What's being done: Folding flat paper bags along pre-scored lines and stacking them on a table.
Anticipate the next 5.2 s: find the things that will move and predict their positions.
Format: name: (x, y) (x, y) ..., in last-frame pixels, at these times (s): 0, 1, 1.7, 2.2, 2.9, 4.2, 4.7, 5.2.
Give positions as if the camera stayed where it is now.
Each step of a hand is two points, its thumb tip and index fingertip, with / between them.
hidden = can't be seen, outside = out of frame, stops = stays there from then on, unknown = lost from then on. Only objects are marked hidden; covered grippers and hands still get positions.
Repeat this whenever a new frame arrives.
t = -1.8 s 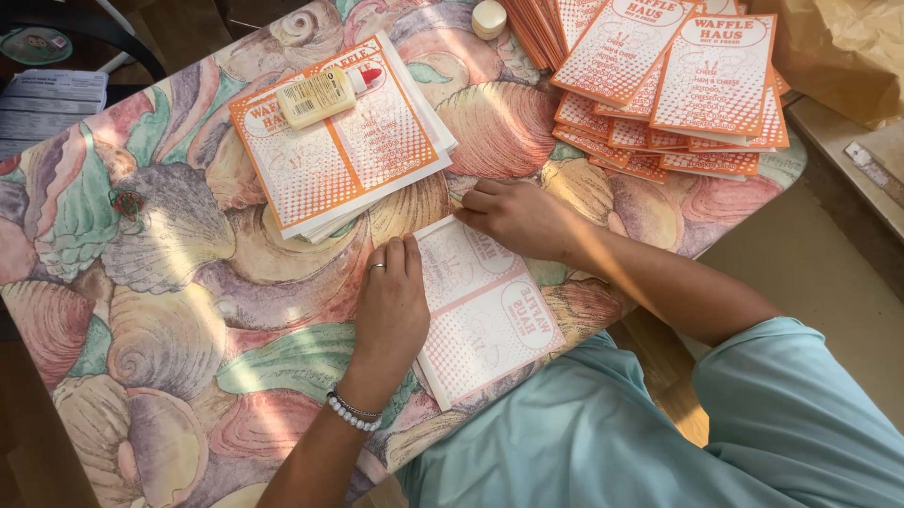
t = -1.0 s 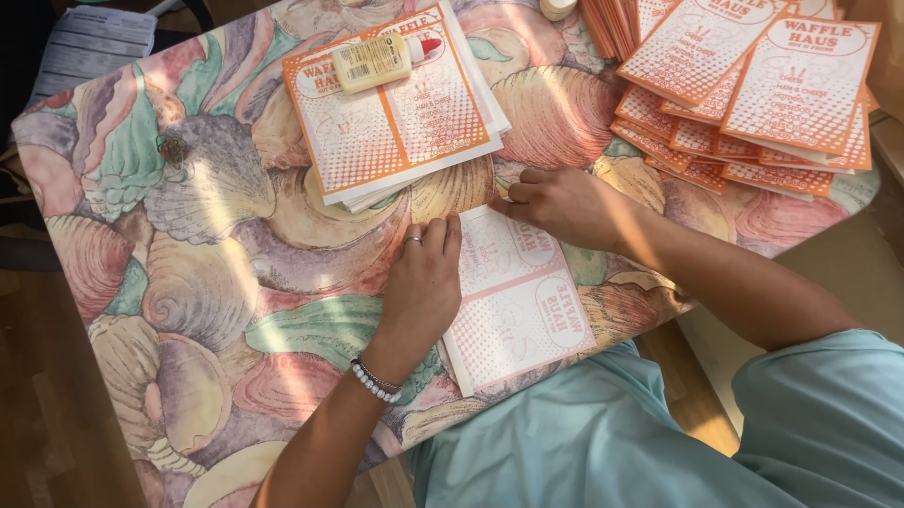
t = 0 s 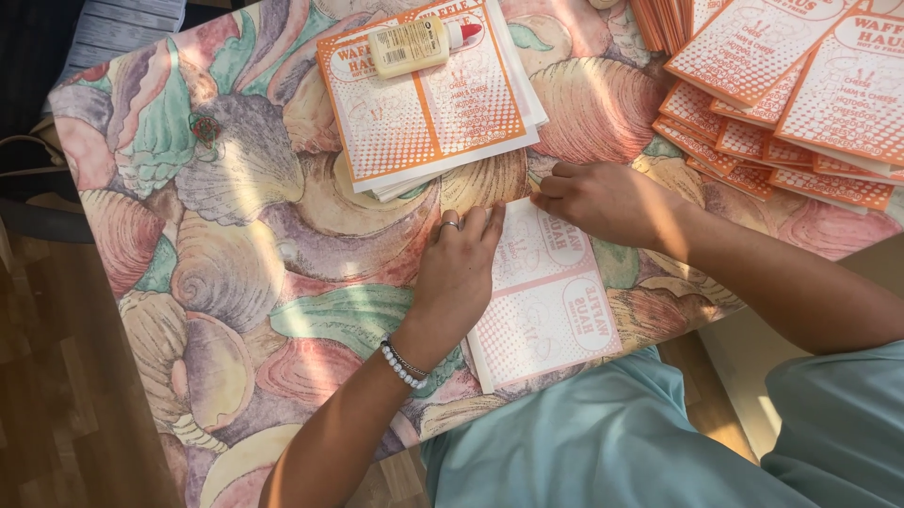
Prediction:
orange and white Waffle Haus paper bag: (538, 292) (535, 296) (534, 292) (512, 176) (502, 192) (481, 165) (469, 174) (416, 214)
left hand: (468, 257)/(498, 204) (468, 248)/(472, 223) (481, 238)/(472, 225) (413, 194)/(408, 167) (410, 203)/(408, 192) (400, 200)/(386, 173) (382, 208)/(379, 181) (322, 204)/(324, 182)
right hand: (559, 202)/(551, 206) (558, 209)/(556, 208) (545, 179)/(532, 157) (533, 185)/(546, 154) (539, 168)/(546, 149) (477, 158)/(497, 72) (459, 172)/(502, 126) (450, 247)/(457, 192)

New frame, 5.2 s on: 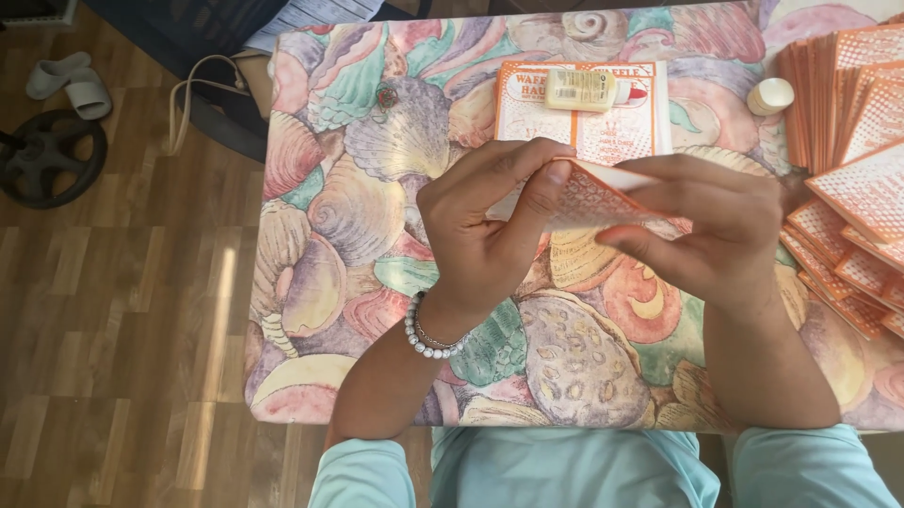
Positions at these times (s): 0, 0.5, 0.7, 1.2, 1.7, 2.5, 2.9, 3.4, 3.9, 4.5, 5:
orange and white Waffle Haus paper bag: (600, 200) (612, 197) (611, 201) (606, 230) (613, 256) (640, 156) (595, 285) stops
left hand: (556, 162)/(563, 147) (556, 174)/(560, 164) (556, 175)/(563, 165) (570, 187)/(572, 171) (563, 182)/(567, 181) (517, 220)/(524, 227) (545, 295)/(554, 263) (549, 306)/(556, 267) (547, 308)/(560, 266) stops
right hand: (602, 242)/(622, 202) (661, 196)/(678, 156) (661, 196)/(681, 194) (685, 195)/(711, 186) (654, 165)/(684, 133) (676, 187)/(676, 204) (568, 333)/(568, 329) (575, 326)/(571, 324) (648, 320)/(631, 316) (663, 318)/(642, 315) (579, 263)/(565, 249)

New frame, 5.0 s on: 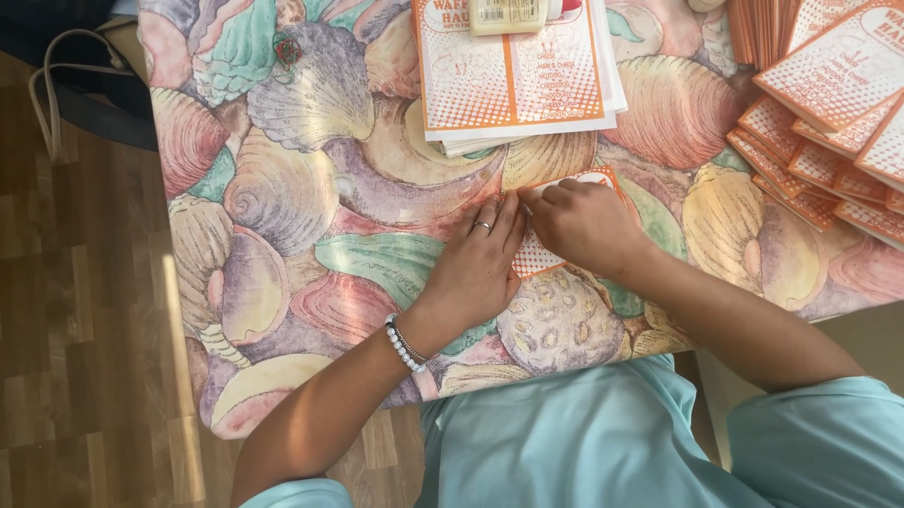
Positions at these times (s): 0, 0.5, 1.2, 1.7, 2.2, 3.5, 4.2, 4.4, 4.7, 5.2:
orange and white Waffle Haus paper bag: (562, 223) (556, 220) (548, 220) (551, 223) (550, 225) (893, 72) stops
left hand: (508, 267)/(524, 210) (510, 266)/(524, 211) (514, 268)/(503, 215) (514, 269)/(532, 222) (507, 215)/(497, 200) (484, 139)/(476, 94) (485, 133)/(450, 81) (479, 129)/(467, 125) (477, 116)/(467, 114) (476, 110)/(441, 74)
right hand: (538, 209)/(521, 195) (608, 257)/(594, 248) (542, 210)/(521, 184) (589, 267)/(574, 262) (592, 268)/(584, 264) unknown

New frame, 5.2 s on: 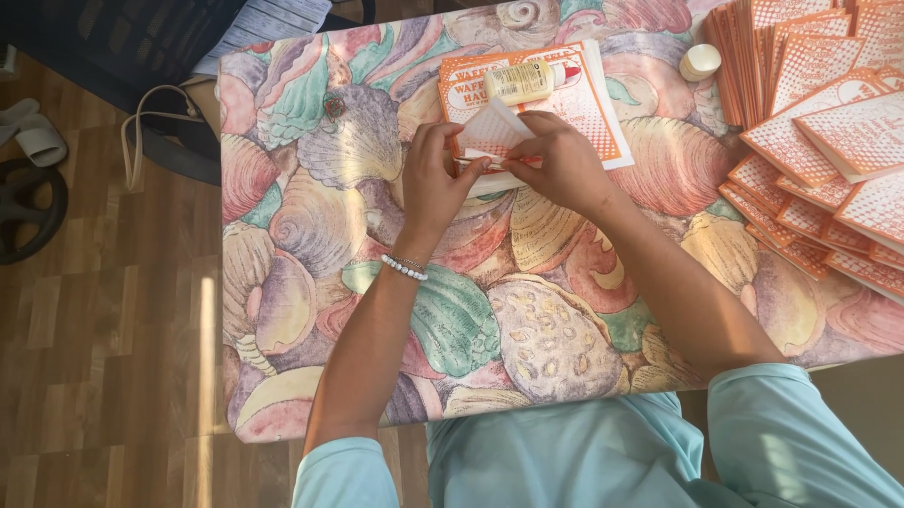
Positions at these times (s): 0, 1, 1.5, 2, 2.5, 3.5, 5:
orange and white Waffle Haus paper bag: (520, 120) (521, 119) (521, 119) (537, 122) (546, 12) (521, 164) (523, 161)
small glue bottle with red tip: (524, 82) (524, 82) (524, 82) (531, 66) (499, 117) (514, 80) (514, 80)
left hand: (490, 160)/(462, 130) (486, 157)/(486, 157) (475, 151)/(460, 94) (480, 139)/(474, 133) (476, 16)/(468, 20) (446, 170)/(441, 159) (439, 182)/(449, 175)
right hand: (509, 163)/(509, 158) (508, 166)/(513, 153) (514, 151)/(520, 81) (538, 85)/(531, 51) (514, 130)/(493, 102) (568, 175)/(591, 139) (577, 173)/(594, 148)

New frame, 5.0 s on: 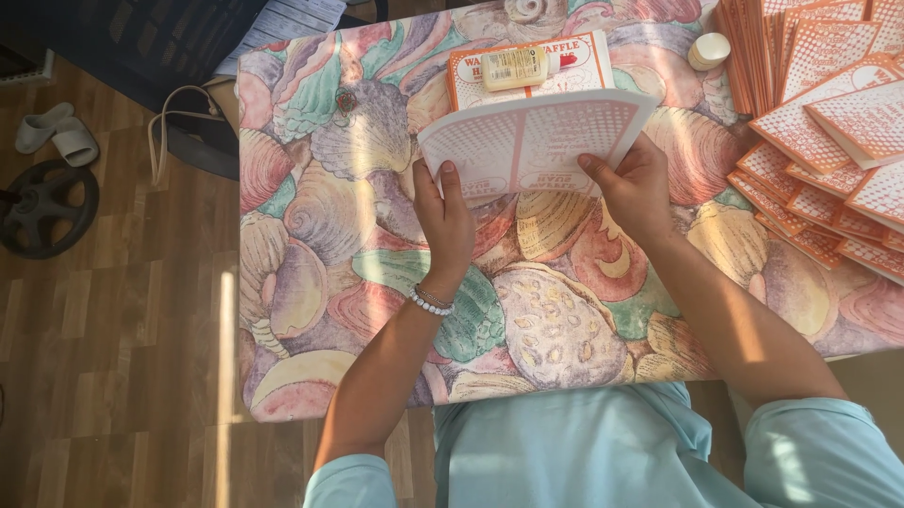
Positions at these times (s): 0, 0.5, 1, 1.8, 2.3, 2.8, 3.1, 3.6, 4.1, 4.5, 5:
orange and white Waffle Haus paper bag: (525, 147) (524, 148) (524, 144) (510, 146) (577, 276) (562, 274) stops
left hand: (441, 165)/(452, 159) (443, 162)/(445, 150) (443, 160)/(453, 154) (449, 164)/(454, 163) (479, 262)/(478, 250) (487, 221)/(495, 214) (485, 222)/(492, 217) (484, 220)/(492, 219) (482, 220)/(489, 224) (482, 219)/(494, 220) (486, 231)/(496, 232)
right hand: (579, 158)/(596, 133) (578, 157)/(602, 112) (579, 159)/(598, 135) (511, 130)/(531, 78) (551, 190)/(555, 188) (541, 218)/(536, 212) (539, 217)/(535, 207) (536, 214)/(535, 206) (555, 209)/(549, 209) (558, 222)/(545, 218) (556, 231)/(541, 224)

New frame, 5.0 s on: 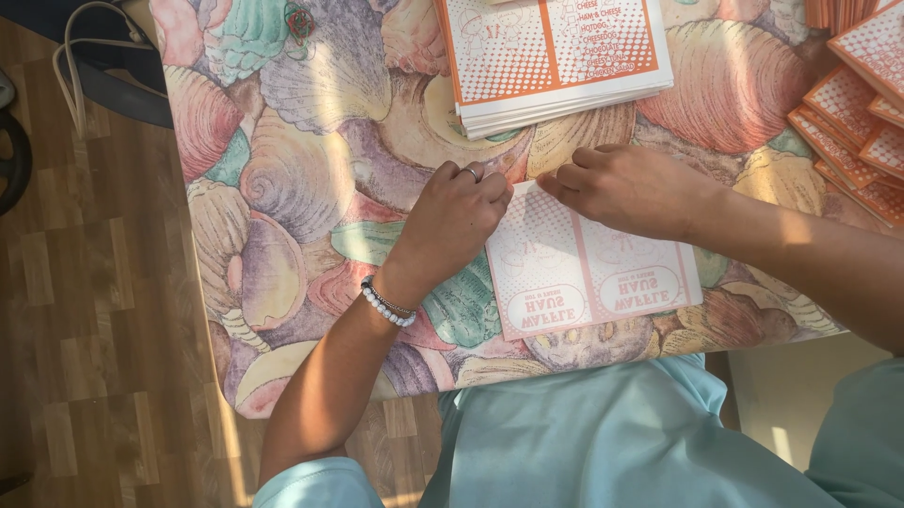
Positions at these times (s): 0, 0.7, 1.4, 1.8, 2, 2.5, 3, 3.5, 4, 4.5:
left hand: (497, 197)/(509, 197) (506, 196)/(495, 201) (471, 199)/(467, 204) (512, 222)/(523, 185) (512, 225)/(523, 185) (516, 214)/(545, 180) (539, 218)/(548, 191) (545, 201)/(573, 173) (549, 202)/(581, 169) (550, 204)/(580, 170)
right hand: (582, 193)/(562, 184) (583, 192)/(543, 186) (582, 192)/(540, 184) (579, 193)/(563, 185) (577, 191)/(567, 184) (608, 185)/(591, 176) (635, 179)/(616, 171) (632, 177)/(607, 172) (636, 173)/(627, 174) (670, 168)/(670, 170)

